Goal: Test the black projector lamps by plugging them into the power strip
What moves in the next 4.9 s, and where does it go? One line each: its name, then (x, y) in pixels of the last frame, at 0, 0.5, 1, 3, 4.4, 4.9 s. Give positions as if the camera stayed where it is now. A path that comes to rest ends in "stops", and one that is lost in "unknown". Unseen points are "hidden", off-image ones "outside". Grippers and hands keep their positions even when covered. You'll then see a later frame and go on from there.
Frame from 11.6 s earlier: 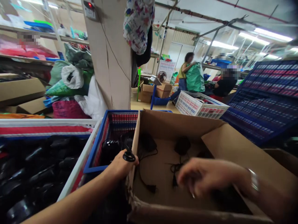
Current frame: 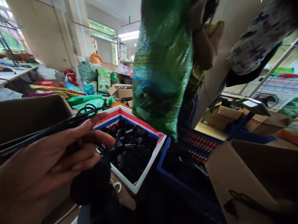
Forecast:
bunch of black corded projector lamps: hidden hidden hidden (208, 177) hidden outside

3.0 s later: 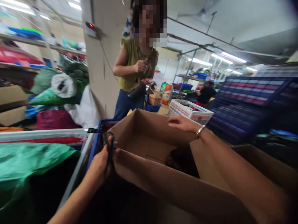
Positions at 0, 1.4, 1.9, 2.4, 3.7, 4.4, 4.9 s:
open cardboard box: (172, 159) (169, 137) (169, 137) (184, 147) (176, 122) (181, 122) (181, 126)
bunch of black corded projector lamps: (110, 165) hidden (139, 103) (155, 76) stops

